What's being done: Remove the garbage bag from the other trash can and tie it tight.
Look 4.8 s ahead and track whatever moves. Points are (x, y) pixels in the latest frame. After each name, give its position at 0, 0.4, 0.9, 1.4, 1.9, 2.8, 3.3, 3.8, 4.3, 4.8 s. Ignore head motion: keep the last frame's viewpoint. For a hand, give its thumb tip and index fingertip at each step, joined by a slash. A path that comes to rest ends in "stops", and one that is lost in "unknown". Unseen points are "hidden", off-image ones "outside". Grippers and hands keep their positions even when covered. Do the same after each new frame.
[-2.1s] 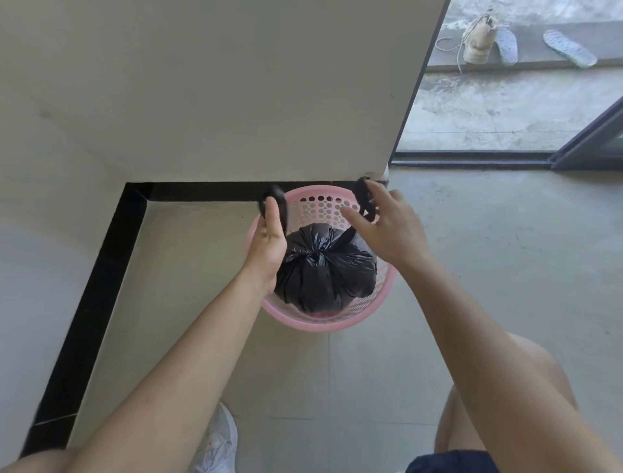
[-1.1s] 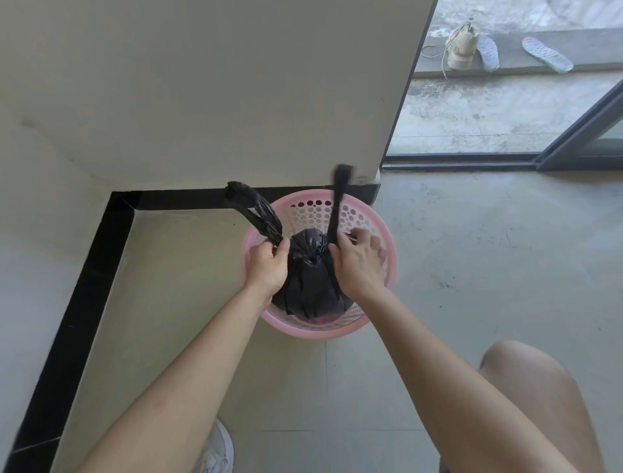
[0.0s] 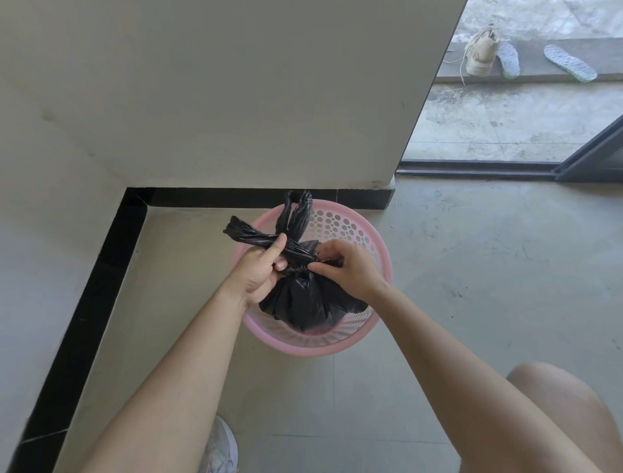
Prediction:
filled black garbage bag: (307, 288) (310, 292) (318, 299) (324, 293) (314, 280) (299, 273) (302, 301) (303, 298) (300, 299) (306, 304)
left hand: (286, 237)/(288, 247) (296, 248)/(303, 252) (301, 249)/(313, 257) (311, 265)/(300, 264) (301, 266)/(274, 264) (282, 257)/(258, 248) (282, 276)/(260, 271) (277, 269)/(272, 265) (285, 262)/(283, 257) (280, 271)/(265, 266)
right hand: (311, 265)/(314, 254) (326, 251)/(314, 251) (345, 204)/(346, 214) (355, 239)/(364, 238) (323, 266)/(331, 276) (326, 246)/(318, 226) (304, 275)/(290, 257) (301, 285)/(304, 279) (302, 286)/(297, 280) (302, 254)/(294, 250)

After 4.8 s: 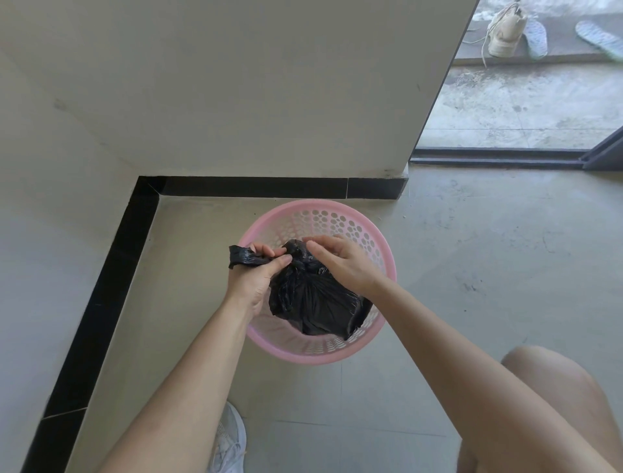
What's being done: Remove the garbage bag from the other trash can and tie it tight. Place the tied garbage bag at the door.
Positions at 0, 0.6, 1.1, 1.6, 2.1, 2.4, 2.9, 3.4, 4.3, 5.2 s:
filled black garbage bag: (313, 295) (329, 293) (322, 275) (304, 250) hidden hidden hidden hidden hidden hidden
left hand: (288, 261)/(273, 256) (266, 234)/(270, 237) (287, 235)/(295, 234) (275, 232)/(268, 212) unknown
right hand: (310, 245)/(302, 241) (354, 259)/(351, 249) (355, 232)/(353, 226) (322, 217)/(317, 217) unknown

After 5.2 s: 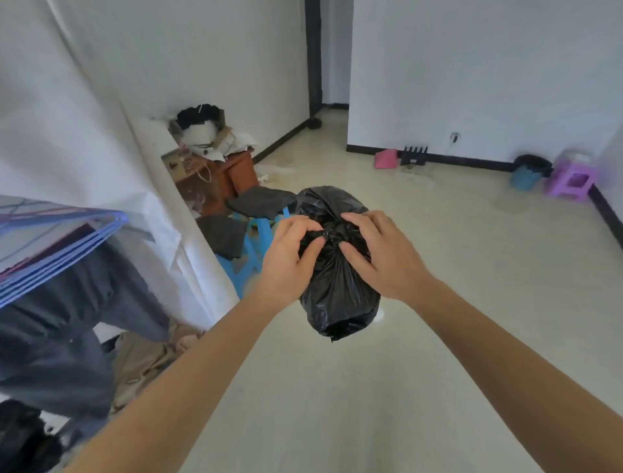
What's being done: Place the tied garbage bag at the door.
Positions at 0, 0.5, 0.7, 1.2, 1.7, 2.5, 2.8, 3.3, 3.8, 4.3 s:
filled black garbage bag: (336, 265) (335, 142) (322, 127) (325, 98) (320, 82) (317, 70) (316, 63) (311, 61) (315, 63) (311, 69)
left hand: (319, 238)/(319, 230) (326, 125)/(326, 120) (314, 113)/(315, 107) (320, 87)/(321, 84) (316, 75)/(317, 72) (315, 64)/(315, 62) (313, 58)/(313, 56) (308, 57)/(308, 54) (313, 59)/(313, 58) (308, 67)/(308, 67)
right hand: (345, 244)/(347, 215) (340, 127)/(340, 116) (325, 116)/(325, 107) (328, 90)/(329, 84) (322, 76)/(322, 72) (319, 66)/(319, 63) (317, 59)/(317, 57) (312, 57)/(312, 55) (316, 60)/(317, 58) (312, 67)/(311, 67)

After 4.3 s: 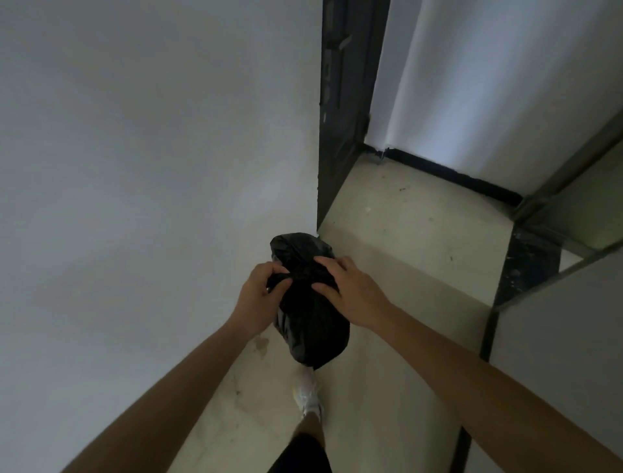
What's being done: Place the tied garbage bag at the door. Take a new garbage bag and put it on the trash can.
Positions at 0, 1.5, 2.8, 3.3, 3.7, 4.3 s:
filled black garbage bag: (309, 300) (312, 283) (312, 283) hidden hidden hidden
left hand: (286, 282)/(288, 277) (292, 289)/(285, 284) (53, 264)/outside unknown
right hand: (314, 282)/(317, 256) (316, 281)/(320, 270) (159, 147)/(121, 69) unknown

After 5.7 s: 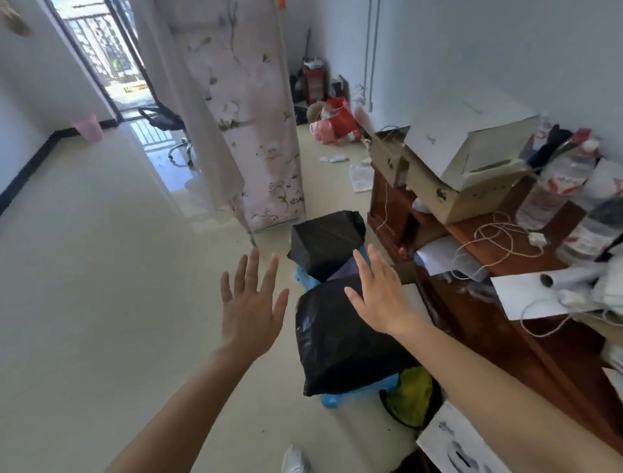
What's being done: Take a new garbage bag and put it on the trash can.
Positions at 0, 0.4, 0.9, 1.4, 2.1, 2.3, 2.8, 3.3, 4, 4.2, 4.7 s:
empty black garbage bag: (346, 336) (346, 336) (346, 336) (340, 325) (341, 325) (345, 332) (302, 270) (173, 224) (25, 229) (36, 204) outside
left hand: (285, 289)/(273, 263) (356, 239)/(355, 219) (369, 294)/(373, 284) (331, 330)/(344, 316) (344, 305)/(350, 301) (334, 308)/(338, 298) (290, 246)/(295, 222) (123, 214)/(102, 159) outside outside outside
right hand: (347, 285)/(361, 247) (403, 281)/(425, 260) (392, 326)/(411, 308) (361, 340)/(365, 339) (359, 324)/(365, 317) (364, 330)/(367, 320) (320, 241)/(320, 242) (176, 180)/(158, 178) (30, 171)/(46, 167) (20, 150)/(41, 157) outside

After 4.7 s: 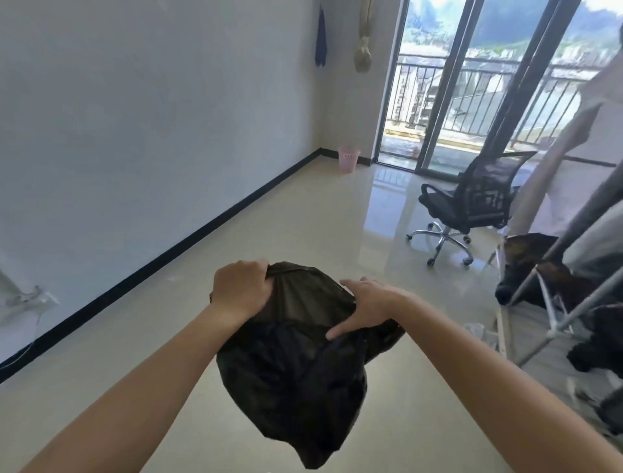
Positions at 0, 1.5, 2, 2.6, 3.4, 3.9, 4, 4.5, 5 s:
empty black garbage bag: (297, 356) (335, 123) (343, 107) (341, 94) (360, 105) (351, 132) (348, 139) (346, 155) (347, 154)
left hand: (268, 269)/(260, 277) (326, 107)/(324, 101) (337, 98)/(338, 89) (335, 84)/(333, 85) (353, 101)/(352, 102) (343, 132)/(343, 133) (341, 139)/(341, 140) (342, 155)/(344, 153) (345, 152)/(347, 149)
right hand: (326, 333)/(339, 282) (351, 118)/(356, 115) (363, 98)/(363, 97) (355, 88)/(356, 90) (369, 107)/(368, 111) (354, 135)/(355, 136) (351, 142)/(353, 143) (351, 157)/(351, 158) (354, 153)/(354, 153)

